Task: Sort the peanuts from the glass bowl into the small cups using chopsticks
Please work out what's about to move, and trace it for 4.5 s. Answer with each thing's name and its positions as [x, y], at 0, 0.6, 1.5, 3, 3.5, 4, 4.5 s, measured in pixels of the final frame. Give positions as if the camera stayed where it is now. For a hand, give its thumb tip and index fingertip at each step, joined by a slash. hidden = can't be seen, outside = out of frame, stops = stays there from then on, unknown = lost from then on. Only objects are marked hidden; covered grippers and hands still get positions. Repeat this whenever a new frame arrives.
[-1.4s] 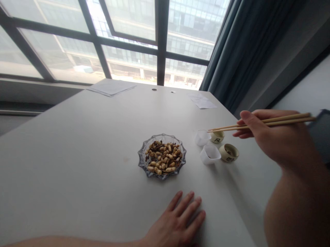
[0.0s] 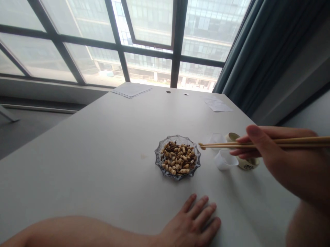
pair of wooden chopsticks: [266, 143] [247, 145] [198, 157] [218, 151] [197, 155] [195, 155] [223, 147]
right hand: [242, 126]/[241, 138] [220, 137]/[221, 145] [182, 154]/[185, 163] [203, 148]/[204, 158] [184, 154]/[186, 161] [183, 151]/[184, 162] [206, 141]/[205, 147]

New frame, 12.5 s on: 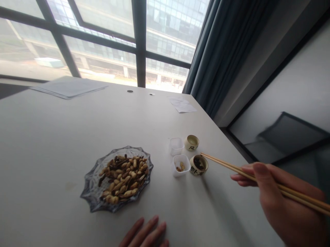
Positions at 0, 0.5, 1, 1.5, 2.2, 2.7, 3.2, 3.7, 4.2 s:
pair of wooden chopsticks: [266, 182] [243, 181] [194, 181] [118, 180] [115, 182] [113, 186] [107, 197] [113, 184] [119, 179]
right hand: [244, 163]/[239, 169] [233, 169]/[231, 174] unknown

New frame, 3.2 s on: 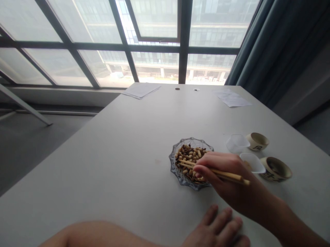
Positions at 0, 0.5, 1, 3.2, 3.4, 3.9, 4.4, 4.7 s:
pair of wooden chopsticks: [214, 172] [214, 163] [215, 160] outside outside [319, 206] [225, 156] [227, 154]
left hand: outside/[247, 238] outside/[246, 238] outside/[246, 238] outside/[244, 237] outside/[246, 238] outside/[244, 238] [241, 245]/[244, 237] [243, 246]/[245, 234]
right hand: [196, 167]/[202, 180] [198, 158]/[202, 173] [199, 156]/[199, 166] outside outside [294, 182]/[278, 185] [204, 149]/[213, 167] [207, 150]/[215, 165]

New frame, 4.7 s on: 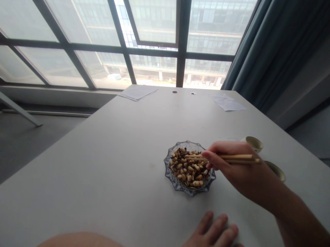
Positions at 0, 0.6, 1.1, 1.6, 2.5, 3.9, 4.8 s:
pair of wooden chopsticks: [222, 158] [224, 159] [230, 158] [232, 160] [225, 161] [223, 153] [228, 152]
right hand: [201, 154]/[210, 170] [203, 154]/[210, 168] [207, 149]/[219, 169] [208, 150]/[217, 170] [204, 151]/[217, 171] [204, 149]/[206, 161] [208, 150]/[209, 157]

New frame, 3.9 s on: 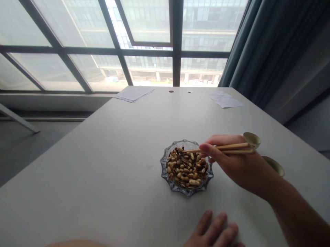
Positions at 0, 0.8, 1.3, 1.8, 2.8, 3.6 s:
pair of wooden chopsticks: [219, 150] [224, 149] [229, 147] [235, 146] [243, 146] [291, 132]

